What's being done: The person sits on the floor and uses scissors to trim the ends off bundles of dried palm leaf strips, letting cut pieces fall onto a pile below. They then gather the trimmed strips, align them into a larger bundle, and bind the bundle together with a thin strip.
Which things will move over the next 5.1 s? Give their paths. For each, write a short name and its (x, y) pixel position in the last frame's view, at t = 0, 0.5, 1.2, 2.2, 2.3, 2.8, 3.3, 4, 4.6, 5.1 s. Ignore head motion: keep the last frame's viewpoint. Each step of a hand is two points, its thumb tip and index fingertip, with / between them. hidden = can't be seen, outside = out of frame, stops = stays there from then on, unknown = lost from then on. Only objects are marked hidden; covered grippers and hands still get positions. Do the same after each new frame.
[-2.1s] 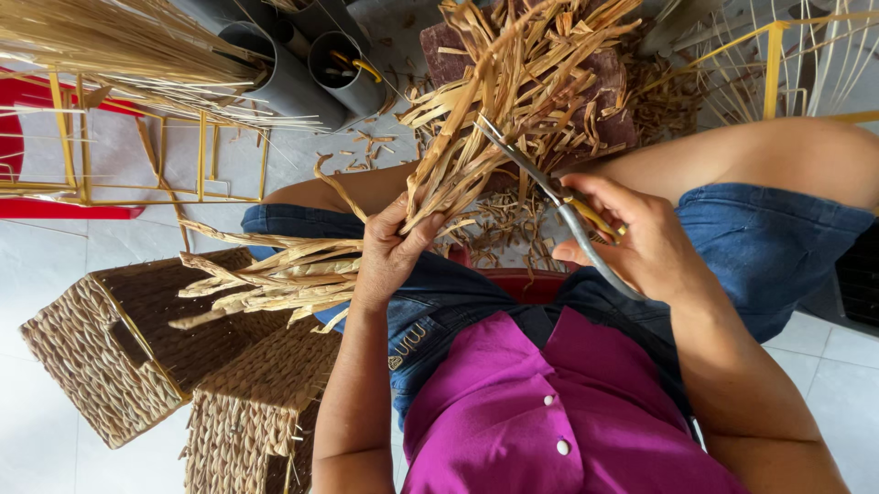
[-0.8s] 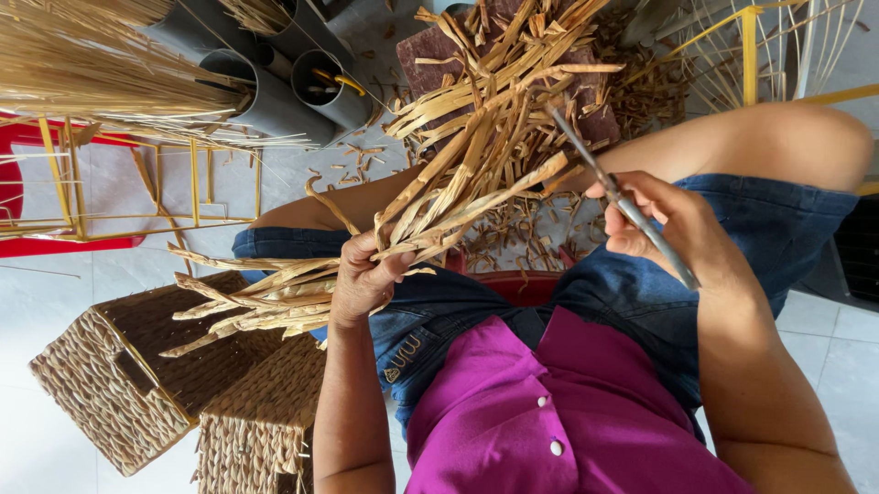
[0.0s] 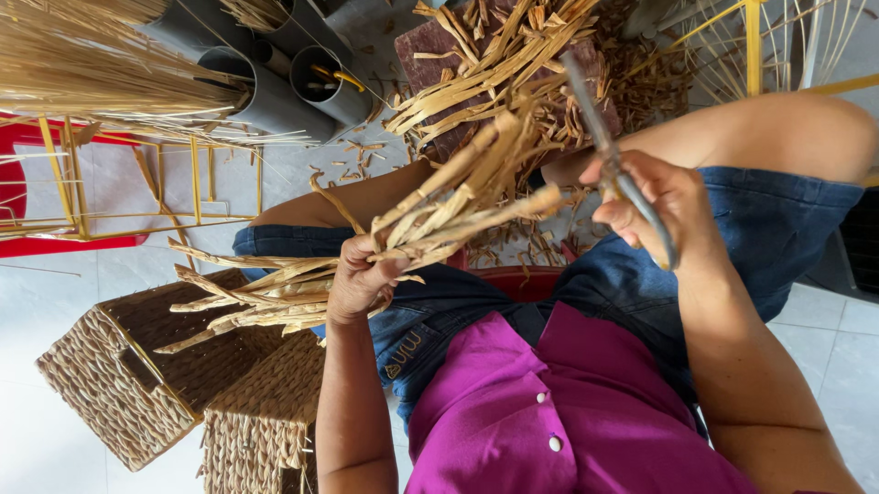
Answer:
large metal scissors: (615, 167) (603, 196) (591, 219) (583, 220) (589, 214) (596, 209) (600, 180) (577, 221) (613, 180) (557, 234)
large bundle of dried leaf strips: (378, 250) (349, 254) (351, 260) (355, 260) (355, 260) (357, 268) (357, 272) (360, 272) (351, 257) (339, 250)
left hand: (403, 263)/(406, 252) (350, 260)/(371, 227) (347, 265)/(374, 239) (353, 267)/(375, 241) (353, 268)/(374, 244) (360, 287)/(358, 266) (369, 291)/(365, 267) (375, 289)/(378, 257) (357, 260)/(365, 223) (321, 247)/(346, 259)
right hand: (596, 212)/(589, 180) (603, 243)/(577, 202) (585, 269)/(571, 221) (561, 254)/(569, 203) (566, 254)/(570, 210) (599, 244)/(570, 214) (594, 209)/(580, 202) (582, 265)/(553, 226) (607, 216)/(585, 204) (548, 265)/(535, 244)

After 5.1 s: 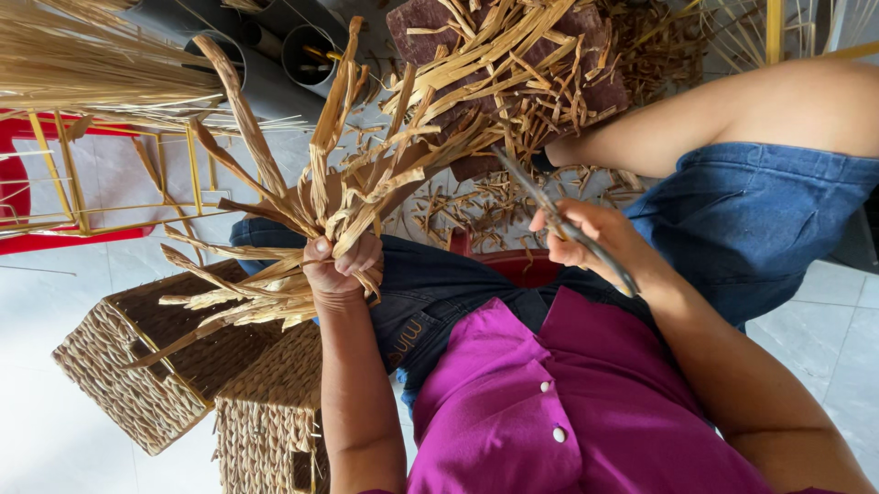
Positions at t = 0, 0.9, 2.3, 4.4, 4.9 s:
large metal scissors: (558, 220) (521, 213) (528, 129) (505, 87) (534, 92)
large bundle of dried leaf strips: (336, 240) (341, 241) (291, 180) hidden outside
smaller bundle of dried leaf strips: (481, 58) (481, 58) (481, 58) (481, 58) (503, 42)
left hand: (318, 238)/(344, 249) (336, 243)/(364, 219) (269, 206)/(320, 158) outside (486, 29)/(477, 22)
right hand: (548, 253)/(536, 230) (511, 239)/(505, 225) (511, 149)/(535, 120) (518, 132)/(528, 87) (562, 117)/(555, 77)

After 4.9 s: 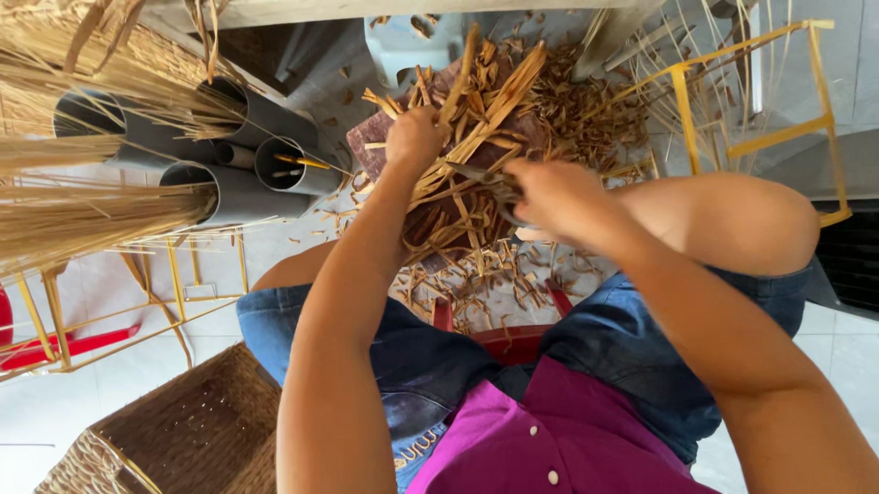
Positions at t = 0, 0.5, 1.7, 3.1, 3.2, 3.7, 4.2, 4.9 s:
large metal scissors: (494, 184) (718, 44) (563, 126) (673, 85) (667, 83) (635, 98) (636, 98) (550, 148)
smaller bundle of dried leaf strips: (460, 137) (515, 171) (515, 128) (457, 145) (457, 141) (475, 141) (512, 147) (509, 135)
left hand: (444, 123)/(435, 117) (496, 204)/(497, 197) (510, 126)/(512, 109) (464, 156)/(450, 141) (466, 143)/(446, 140) (482, 158)/(469, 152) (536, 161)/(522, 131) (521, 137)/(515, 113)
right hand: (523, 205)/(511, 168) (654, 81)/(684, 26) (530, 191)/(557, 106) (647, 87)/(636, 76) (640, 90)/(631, 79) (596, 99)/(606, 75) (567, 131)/(601, 83) (518, 185)/(534, 122)

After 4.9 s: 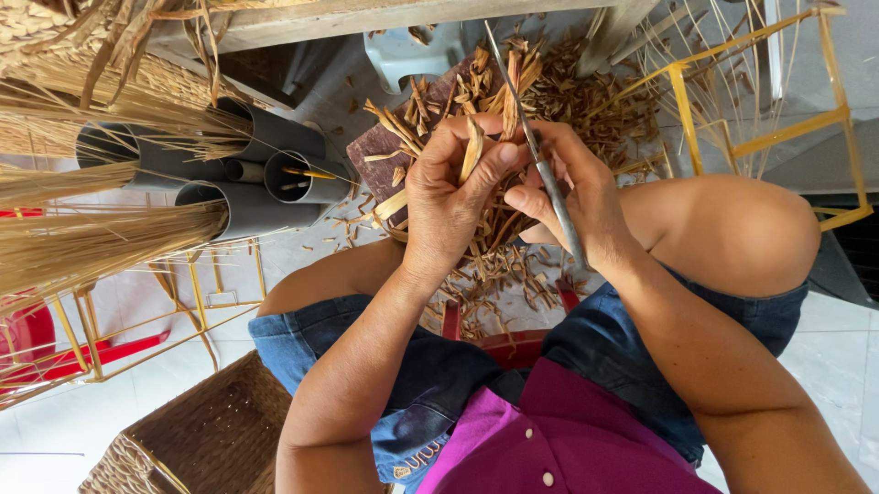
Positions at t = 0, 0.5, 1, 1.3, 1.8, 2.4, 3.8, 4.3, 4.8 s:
large metal scissors: (538, 159) (560, 147) (661, 106) (664, 100) (635, 98) (568, 143) (529, 176) (543, 167) (617, 124)
smaller bundle of dried leaf strips: (483, 158) (474, 151) (440, 141) (453, 148) (477, 173) (481, 160) (477, 162) (483, 167) (442, 159)
left hand: (504, 153)/(498, 129) (500, 141)/(498, 121) (453, 124)/(445, 133) (456, 157)/(446, 149) (487, 190)/(466, 196) (491, 157)/(499, 149) (490, 162)/(486, 145) (499, 168)/(500, 154) (444, 124)/(454, 120)
right hand: (508, 198)/(523, 134) (526, 177)/(535, 162) (647, 98)/(630, 98) (640, 88)/(627, 87) (589, 105)/(605, 76) (515, 194)/(531, 138) (503, 217)/(505, 175) (515, 209)/(516, 163) (602, 142)/(581, 141)

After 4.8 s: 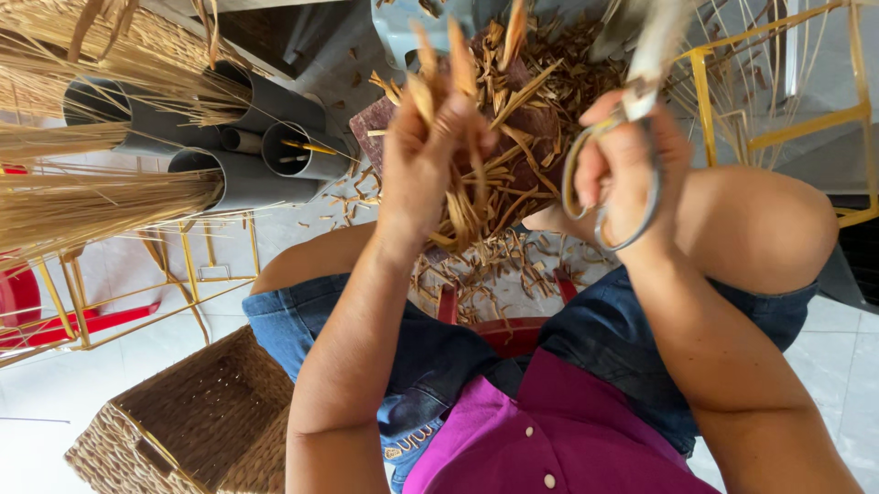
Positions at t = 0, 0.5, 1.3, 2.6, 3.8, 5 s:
large metal scissors: (635, 110) (690, 85) (670, 87) (545, 136) (648, 96) (624, 116)
smaller bundle of dried leaf strips: (450, 137) (469, 131) (501, 156) (479, 143) (452, 119) (499, 153)
left hand: (456, 100)/(466, 97) (483, 142)/(469, 121) (527, 167)/(535, 140) (505, 135)/(504, 113) (477, 123)/(464, 119) (537, 156)/(520, 150)
right hand: (619, 127)/(595, 126) (679, 81)/(650, 81) (593, 121)/(627, 62) (518, 168)/(523, 153) (604, 105)/(606, 84) (547, 145)/(587, 95)

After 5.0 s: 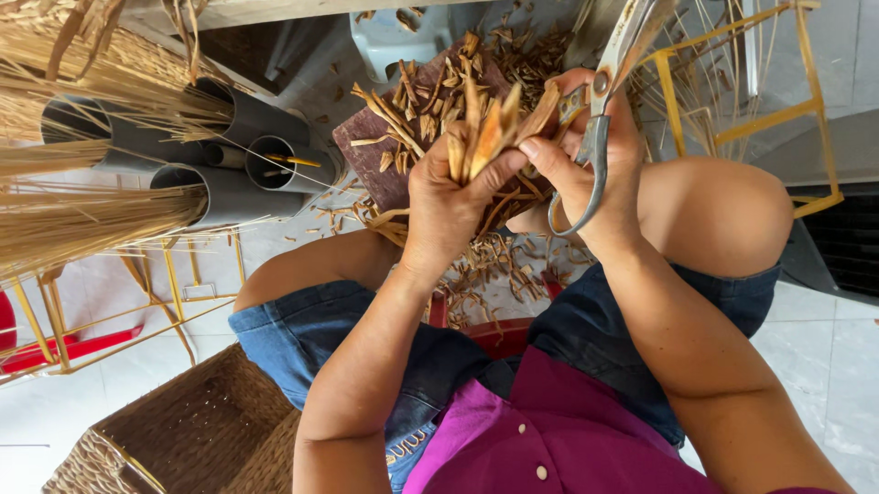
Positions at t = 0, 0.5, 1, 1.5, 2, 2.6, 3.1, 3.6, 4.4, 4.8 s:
large metal scissors: (597, 110) (512, 155) (545, 132) (573, 108) (545, 116) (462, 191) (466, 293) (525, 149) (508, 172) (509, 162)
smaller bundle of dried leaf strips: (481, 151) (439, 135) (409, 131) (415, 148) (402, 137) (425, 145) (346, 145) (397, 147) (435, 153) (445, 157)
left hand: (517, 152)/(501, 147) (460, 129)/(463, 119) (443, 109)/(451, 99) (445, 162)/(415, 158) (436, 124)/(429, 127) (440, 113)/(448, 110) (326, 93)/(336, 65) (423, 133)/(416, 114) (460, 145)/(456, 139) (480, 150)/(481, 148)
right hand: (526, 141)/(562, 92) (479, 196)/(491, 138) (515, 155)/(515, 147) (554, 121)/(541, 117) (496, 162)/(515, 110) (465, 226)/(461, 197) (482, 308)/(453, 291) (498, 212)/(501, 140) (476, 219)/(496, 133) (481, 204)/(497, 149)

